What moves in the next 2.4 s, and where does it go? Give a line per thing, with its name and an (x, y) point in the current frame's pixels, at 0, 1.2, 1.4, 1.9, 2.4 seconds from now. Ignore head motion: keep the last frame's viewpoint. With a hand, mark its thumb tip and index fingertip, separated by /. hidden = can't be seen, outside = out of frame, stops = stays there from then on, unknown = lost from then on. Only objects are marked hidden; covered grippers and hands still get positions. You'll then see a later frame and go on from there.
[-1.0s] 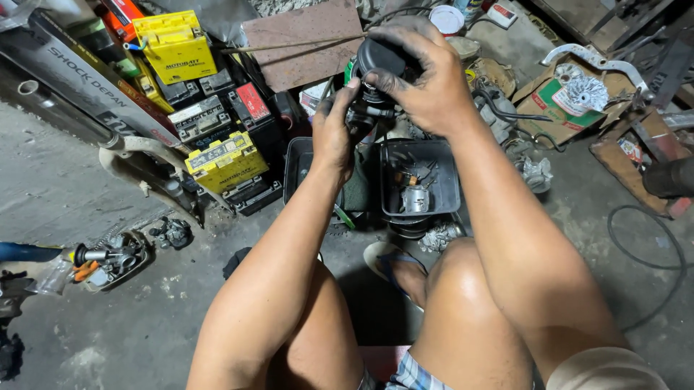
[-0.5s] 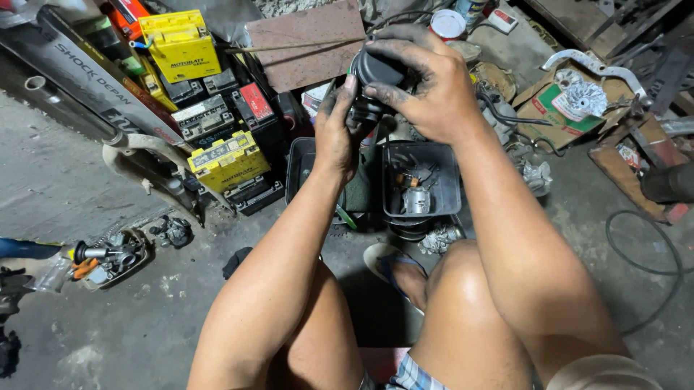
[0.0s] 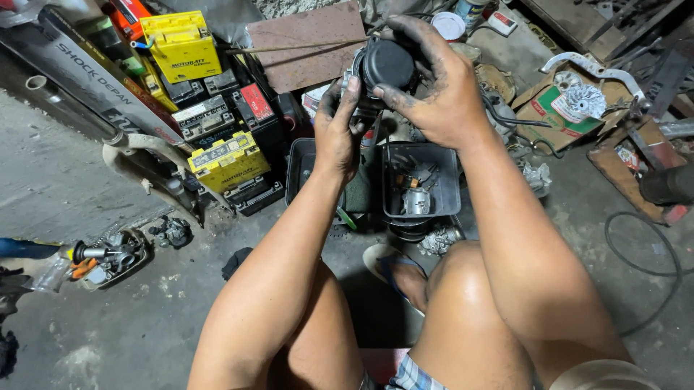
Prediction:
right hand: (380, 98)/(391, 23) (366, 97)/(374, 40) (365, 95)/(368, 44) (382, 84)/(374, 40) (376, 97)/(371, 48)

